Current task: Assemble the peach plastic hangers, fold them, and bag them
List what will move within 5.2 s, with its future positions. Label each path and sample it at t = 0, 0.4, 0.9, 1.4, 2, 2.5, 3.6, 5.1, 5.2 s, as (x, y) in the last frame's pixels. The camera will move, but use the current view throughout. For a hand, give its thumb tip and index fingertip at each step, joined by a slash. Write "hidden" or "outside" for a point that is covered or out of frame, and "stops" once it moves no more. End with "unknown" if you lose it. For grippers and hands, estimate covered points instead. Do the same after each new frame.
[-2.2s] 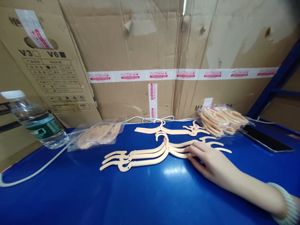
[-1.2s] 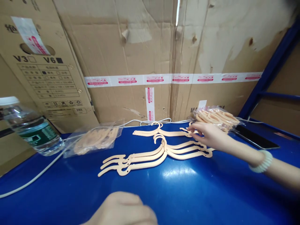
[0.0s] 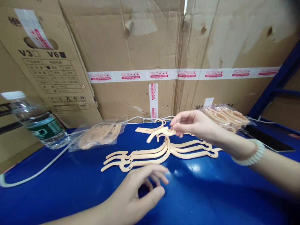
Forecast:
peach folding hanger: (161, 129) (161, 129) (162, 127) (173, 129) (183, 144) (185, 149) (176, 159) (168, 150) (167, 152)
peach hanger end piece: (163, 132) (144, 162) (145, 158) (110, 155) (111, 160) (111, 162) (113, 167) (108, 188) (103, 192)
left hand: (164, 187)/(169, 176) (155, 161)/(153, 171) (159, 172)/(149, 176) (133, 158)/(130, 160) (130, 162)/(122, 170) (133, 164)/(131, 166) (133, 169)/(128, 174) (152, 223)/(166, 208) (151, 222)/(164, 201)
right hand: (171, 129)/(172, 128) (164, 140)/(161, 141) (175, 130)/(175, 133) (190, 140)/(185, 137) (196, 148)/(191, 148) (196, 149)/(193, 150) (193, 157)/(189, 158) (189, 161)/(192, 166) (189, 163)/(192, 168)

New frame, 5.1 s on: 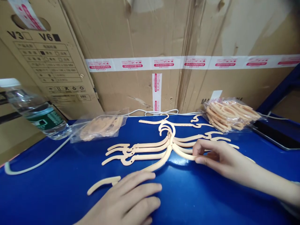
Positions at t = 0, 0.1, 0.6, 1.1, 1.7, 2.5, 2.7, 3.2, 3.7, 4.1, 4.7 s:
peach folding hanger: (171, 144) (170, 147) (173, 152) (173, 148) (172, 145) stops
peach hanger end piece: (109, 182) (104, 185) (120, 157) (121, 152) stops
left hand: (154, 217)/(169, 203) (153, 216)/(167, 195) (151, 214)/(160, 182) (146, 202)/(160, 180) (149, 203)/(160, 178) (142, 190)/(158, 181) (141, 190)/(157, 183) (141, 190)/(158, 186) (141, 192)/(157, 188) stops
right hand: (193, 156)/(197, 161) (193, 158)/(196, 163) (199, 154)/(199, 160) (199, 151)/(198, 155) (197, 147)/(198, 153) (195, 162)/(202, 171) (195, 166)/(202, 175) stops

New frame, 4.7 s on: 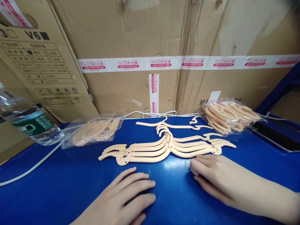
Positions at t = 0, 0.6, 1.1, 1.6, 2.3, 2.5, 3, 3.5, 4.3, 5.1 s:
peach folding hanger: (163, 122) (163, 122) (163, 122) (163, 122) (163, 122) (163, 122) (163, 122) (163, 122) (159, 117) (184, 136)
peach hanger end piece: (195, 120) (195, 120) (195, 120) (195, 120) (193, 121) (193, 121) (194, 114) (146, 176) (108, 158) (103, 150)
left hand: (137, 205)/(155, 199) (138, 205)/(155, 199) (138, 204)/(155, 199) (141, 201)/(156, 200) (148, 204)/(161, 209) (148, 205)/(160, 210) (148, 205)/(161, 211) (155, 180)/(154, 181) (128, 152)/(126, 163) (125, 153)/(123, 157)
right hand: (196, 175)/(203, 184) (197, 176)/(203, 185) (197, 175)/(203, 184) (199, 174)/(204, 181) (194, 121)/(188, 122) (192, 122)/(188, 124) (193, 115)/(189, 116) (168, 187)/(169, 196) (177, 125)/(180, 126) (202, 154)/(195, 149)

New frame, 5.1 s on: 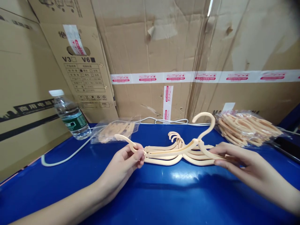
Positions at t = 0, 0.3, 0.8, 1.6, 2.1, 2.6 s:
peach folding hanger: (197, 142) (200, 149) (199, 155) (196, 166) (191, 146) (182, 160)
peach hanger end piece: (132, 145) (135, 146) (138, 150) (132, 149) (127, 153) (126, 189)
left hand: (147, 150)/(143, 154) (147, 150)/(144, 156) (149, 153)/(152, 158) (150, 157)/(141, 158) (142, 155)/(140, 154) outside/(182, 210)
right hand: (214, 160)/(208, 155) (214, 161)/(209, 158) (215, 163)/(210, 161) (209, 170)/(206, 170) (211, 166)/(205, 160) (209, 170)/(206, 174)

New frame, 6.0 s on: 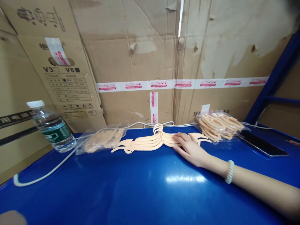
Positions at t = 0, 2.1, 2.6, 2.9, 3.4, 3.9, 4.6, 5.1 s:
peach folding hanger: (163, 143) (163, 143) (163, 143) (163, 143) (163, 143) (163, 141) (172, 125) (159, 148)
peach hanger end piece: (125, 149) (125, 149) (125, 149) (125, 149) (125, 149) (125, 149) (129, 145) (131, 162)
right hand: (174, 147)/(172, 139) (174, 147)/(172, 140) (175, 146)/(172, 140) (182, 137)/(177, 130) (189, 146)/(183, 144) (189, 149)/(189, 151) (198, 140)/(201, 142) (189, 159)/(185, 160)

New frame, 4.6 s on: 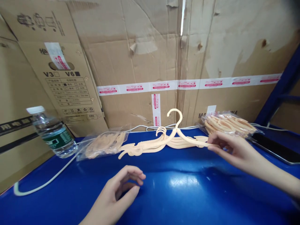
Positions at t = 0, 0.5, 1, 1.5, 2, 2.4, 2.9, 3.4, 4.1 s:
peach folding hanger: (176, 129) (163, 154) (161, 154) (161, 152) (172, 193) (171, 202) (172, 205) (172, 194) (174, 197)
peach hanger end piece: (131, 152) (134, 169) (131, 172) (134, 170) (141, 167) (158, 169) (164, 171) (167, 166) (170, 166)
left hand: (142, 184)/(143, 179) (141, 180)/(141, 156) (138, 171)/(142, 163) (139, 170)/(142, 160) (146, 169)/(142, 155) (157, 173)/(156, 164) (159, 187)/(161, 191) (157, 192)/(168, 179) (156, 189)/(173, 176)
right hand: (207, 147)/(210, 149) (198, 168)/(192, 168) (208, 157)/(199, 155) (195, 163)/(190, 152) (195, 160)/(192, 152) (190, 195)/(176, 180) (202, 224)/(177, 186) (197, 218)/(176, 181) (195, 210)/(175, 179)

